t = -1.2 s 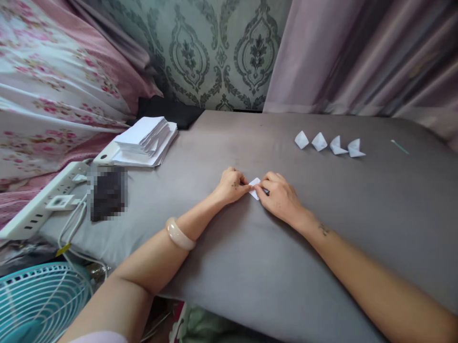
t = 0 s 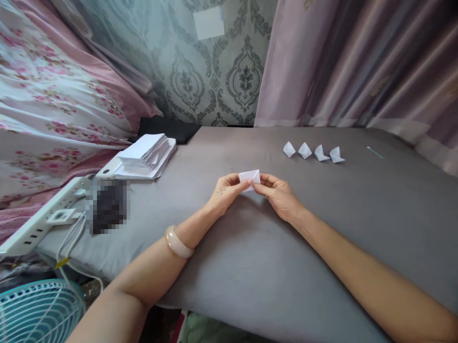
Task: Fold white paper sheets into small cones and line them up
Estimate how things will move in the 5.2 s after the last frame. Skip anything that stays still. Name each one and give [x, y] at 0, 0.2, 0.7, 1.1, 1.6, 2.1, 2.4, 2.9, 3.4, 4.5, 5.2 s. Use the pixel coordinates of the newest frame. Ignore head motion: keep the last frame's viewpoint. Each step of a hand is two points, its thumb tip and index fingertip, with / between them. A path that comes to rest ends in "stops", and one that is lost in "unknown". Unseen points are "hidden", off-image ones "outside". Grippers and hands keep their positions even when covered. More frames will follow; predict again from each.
small folded white paper: [250, 179] [249, 181] [251, 183] [254, 184] [253, 192] stops
left hand: [254, 181]/[252, 181] [253, 183]/[250, 185] [247, 186]/[245, 188] [248, 186]/[246, 188] [247, 195]/[244, 199] [246, 191]/[243, 195] [245, 190]/[242, 194] [245, 191]/[241, 194] [245, 191]/[242, 191] [237, 187]/[237, 189] [242, 192]/[241, 195]
right hand: [254, 185]/[253, 178] [251, 187]/[252, 178] [256, 185]/[256, 183] [260, 185]/[258, 186] [262, 194]/[259, 200] [259, 191]/[258, 195] [259, 190]/[259, 195] [257, 190]/[261, 197] [256, 190]/[262, 196] [253, 204]/[250, 197] [252, 204]/[249, 195]

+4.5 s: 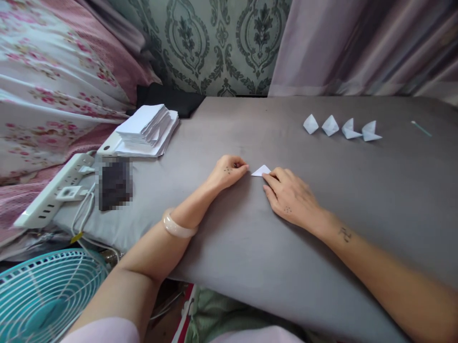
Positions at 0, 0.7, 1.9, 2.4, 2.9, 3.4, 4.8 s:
small folded white paper: [262, 171] [263, 171] [263, 173] [274, 166] [274, 176] [272, 162] [275, 168]
left hand: [249, 167]/[248, 170] [253, 173]/[252, 177] [262, 175]/[258, 176] [277, 173]/[269, 163] [277, 174]/[269, 178] [270, 163]/[264, 168] [270, 158]/[272, 170]
right hand: [266, 186]/[262, 179] [265, 187]/[262, 176] [266, 177]/[265, 173] [277, 165]/[280, 161] [279, 162]/[278, 171] [281, 161]/[280, 163] [282, 168]/[275, 169]

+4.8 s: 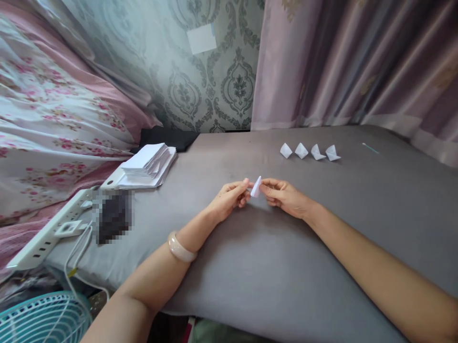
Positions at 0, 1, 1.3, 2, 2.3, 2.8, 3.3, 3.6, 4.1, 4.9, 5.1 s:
small folded white paper: [256, 188] [254, 190] [253, 187] [251, 193] [253, 192] [251, 189] [250, 188] [252, 188] [251, 189] [251, 195] [252, 192]
left hand: [251, 180]/[254, 189] [255, 190]/[248, 188] [255, 186]/[249, 181] [255, 185]/[252, 191] [254, 186]/[251, 189] [247, 187]/[245, 185] [250, 180]/[249, 190] [253, 183]/[252, 185] [253, 185]/[252, 185] [254, 185]/[252, 188] [254, 189]/[254, 188]
right hand: [260, 187]/[257, 189] [253, 188]/[258, 190] [254, 186]/[253, 186] [250, 191]/[250, 197] [251, 187]/[250, 196] [253, 194]/[251, 185] [251, 188]/[249, 187] [252, 185]/[253, 184] [252, 186]/[254, 187] stops

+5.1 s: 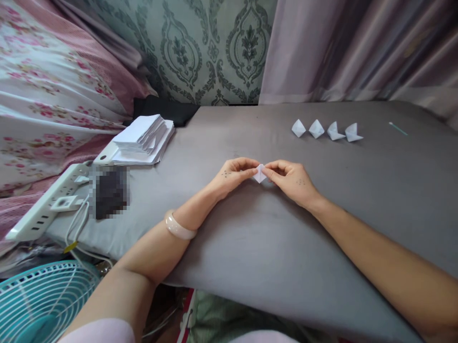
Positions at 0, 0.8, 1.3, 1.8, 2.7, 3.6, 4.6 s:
left hand: [262, 171]/[262, 170] [265, 178]/[262, 176] [261, 179]/[259, 175] [256, 183]/[259, 183] [253, 183]/[259, 176] [260, 172]/[251, 170] [259, 171]/[249, 167]
right hand: [261, 170]/[261, 172] [264, 177]/[258, 175] [265, 176]/[259, 174] [271, 179]/[259, 177] [268, 182]/[261, 172] [266, 175]/[271, 175] [263, 174]/[266, 181]

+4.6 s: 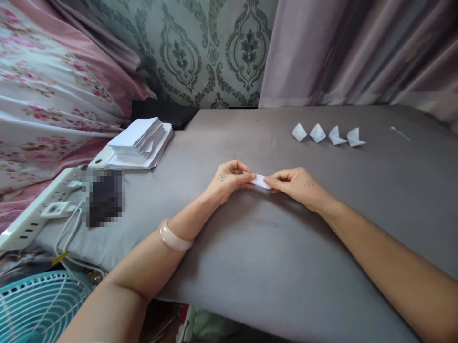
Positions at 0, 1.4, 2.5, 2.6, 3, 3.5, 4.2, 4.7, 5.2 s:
small folded white paper: [261, 181] [257, 174] [255, 172] [255, 172] [256, 174] [257, 183] [256, 188] [258, 187] [254, 178]
left hand: [259, 177]/[249, 173] [257, 169]/[250, 169] [254, 165]/[250, 170] [254, 165]/[251, 169] [256, 169]/[254, 168] [260, 173]/[264, 175] [260, 176]/[262, 179] [257, 176]/[257, 177] [248, 167]/[249, 167]
right hand: [263, 180]/[266, 187] [257, 180]/[266, 174] [257, 180]/[257, 190] [259, 179]/[257, 189] [258, 184]/[255, 183] [263, 181]/[259, 187] [259, 183]/[260, 194] [260, 183]/[258, 191] [256, 187]/[253, 185]

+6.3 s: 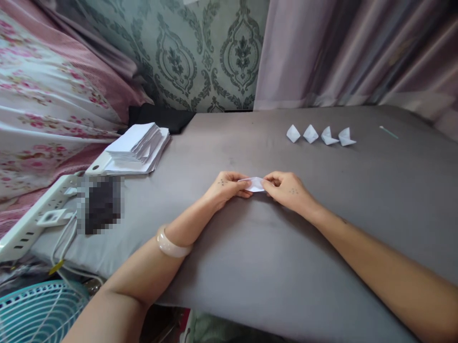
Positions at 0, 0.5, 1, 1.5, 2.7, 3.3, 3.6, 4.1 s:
small folded white paper: [255, 184] [255, 186] [252, 184] [253, 188] [250, 182] [246, 177] [245, 178] [281, 135]
left hand: [253, 183]/[252, 182] [254, 185]/[255, 183] [251, 183]/[253, 179] [252, 185]/[255, 187] [247, 183]/[248, 182] [245, 174]/[246, 174] [245, 164]/[246, 175] [242, 166]/[241, 169]
right hand: [264, 183]/[261, 185] [264, 188]/[257, 190] [260, 189]/[257, 194] [258, 189]/[259, 197] [260, 181]/[261, 188] [253, 193]/[250, 195] [253, 193]/[248, 193] [284, 141]/[283, 142]

